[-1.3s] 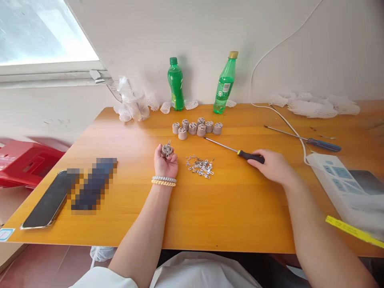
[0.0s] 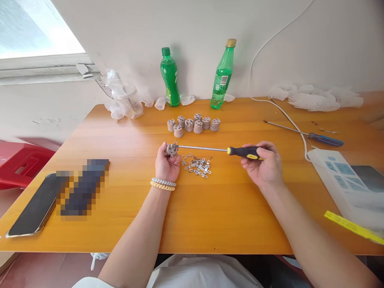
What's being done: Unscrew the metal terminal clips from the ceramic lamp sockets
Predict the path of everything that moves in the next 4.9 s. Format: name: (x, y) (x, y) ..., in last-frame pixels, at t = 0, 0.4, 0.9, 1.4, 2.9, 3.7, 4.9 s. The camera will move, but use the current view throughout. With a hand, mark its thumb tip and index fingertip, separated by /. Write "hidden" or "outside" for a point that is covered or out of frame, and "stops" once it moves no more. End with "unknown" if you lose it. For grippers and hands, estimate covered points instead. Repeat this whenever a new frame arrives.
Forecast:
right hand: (255, 150)/(260, 147) (254, 154)/(261, 150) (255, 166)/(264, 162) (268, 146)/(264, 146) (262, 148)/(252, 151) (267, 146)/(254, 154) (267, 147)/(257, 149)

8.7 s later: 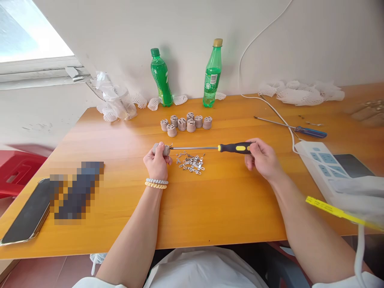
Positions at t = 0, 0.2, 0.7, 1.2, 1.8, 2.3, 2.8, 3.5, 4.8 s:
grey ceramic lamp socket: (161, 150) (161, 150) (161, 149) (160, 150) (159, 148) (155, 147) (157, 143) (157, 149) (170, 154)
black and yellow screwdriver: (217, 148) (216, 150) (217, 149) (215, 149) (222, 147) (234, 141) (230, 144) (228, 142) (228, 142)
left hand: (163, 143)/(161, 155) (164, 142)/(161, 155) (164, 142)/(161, 152) (163, 143)/(162, 155) (162, 141)/(161, 149) (160, 140)/(156, 144) (163, 148)/(160, 141) (164, 155)/(161, 142) (168, 143)/(171, 151)
right hand: (251, 143)/(246, 148) (255, 140)/(245, 153) (251, 142)/(246, 152) (245, 144)/(245, 152) (253, 140)/(250, 140) (255, 141)/(258, 139) (237, 150)/(236, 145) (177, 153)/(177, 156) (187, 154)/(188, 156)

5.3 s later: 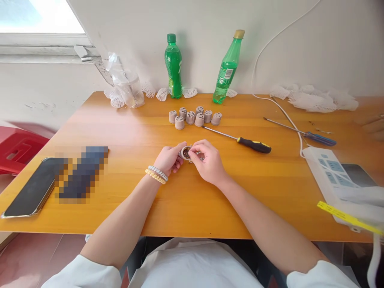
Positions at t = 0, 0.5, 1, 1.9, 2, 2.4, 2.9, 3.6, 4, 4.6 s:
grey ceramic lamp socket: (186, 153) (184, 152) (191, 153) (177, 145) (168, 139) (168, 141) stops
left hand: (189, 142)/(185, 155) (187, 143)/(184, 156) (182, 161)/(192, 145) (180, 152)/(177, 139) (175, 147)/(169, 133) (172, 148)/(167, 134) (172, 146)/(173, 139) (172, 148)/(169, 140) (170, 144)/(170, 139) (174, 147)/(168, 131)
right hand: (191, 152)/(190, 155) (190, 157)/(187, 153) (187, 161)/(194, 144) (194, 155)/(192, 153) (193, 155)/(190, 155) (186, 154)/(187, 157) (187, 154)/(187, 159) (191, 155)/(190, 159) stops

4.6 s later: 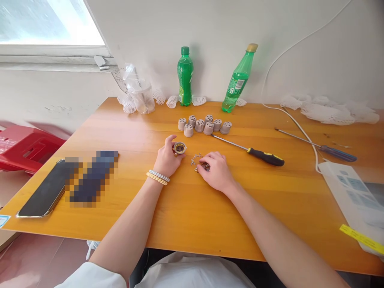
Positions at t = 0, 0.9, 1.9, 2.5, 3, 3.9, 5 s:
grey ceramic lamp socket: (179, 149) (176, 147) (174, 148) (180, 150) (187, 154) (184, 151) (178, 143)
left hand: (182, 155)/(178, 139) (183, 151)/(179, 151) (179, 152)/(176, 152) (189, 156)/(181, 154) (192, 161)/(183, 150) (192, 156)/(187, 158) (177, 136)/(178, 141)
right hand: (199, 165)/(199, 165) (199, 166)/(198, 166) (200, 164)/(198, 161) (195, 162)/(195, 167) (200, 162)/(200, 167) (224, 160)/(226, 161) (228, 165)/(224, 168)

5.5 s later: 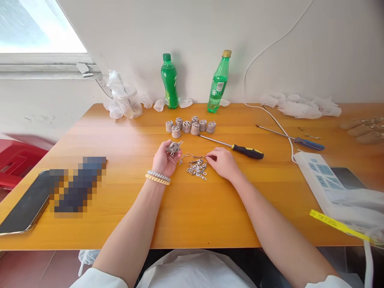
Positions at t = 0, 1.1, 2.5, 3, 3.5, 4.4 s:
grey ceramic lamp socket: (173, 149) (195, 159) (158, 145) (155, 141) (159, 144) (167, 147)
black and yellow screwdriver: (232, 146) (232, 146) (234, 147) (251, 132) (238, 144) (217, 149)
left hand: (171, 140)/(173, 145) (198, 149)/(199, 157) (154, 138)/(158, 140) (150, 133)/(154, 137) (154, 136)/(158, 141) (163, 140)/(166, 144)
right hand: (208, 156)/(206, 159) (206, 158)/(203, 163) (246, 157)/(251, 148) (276, 138)/(267, 133) (257, 142)/(253, 140) (238, 148)/(237, 144)

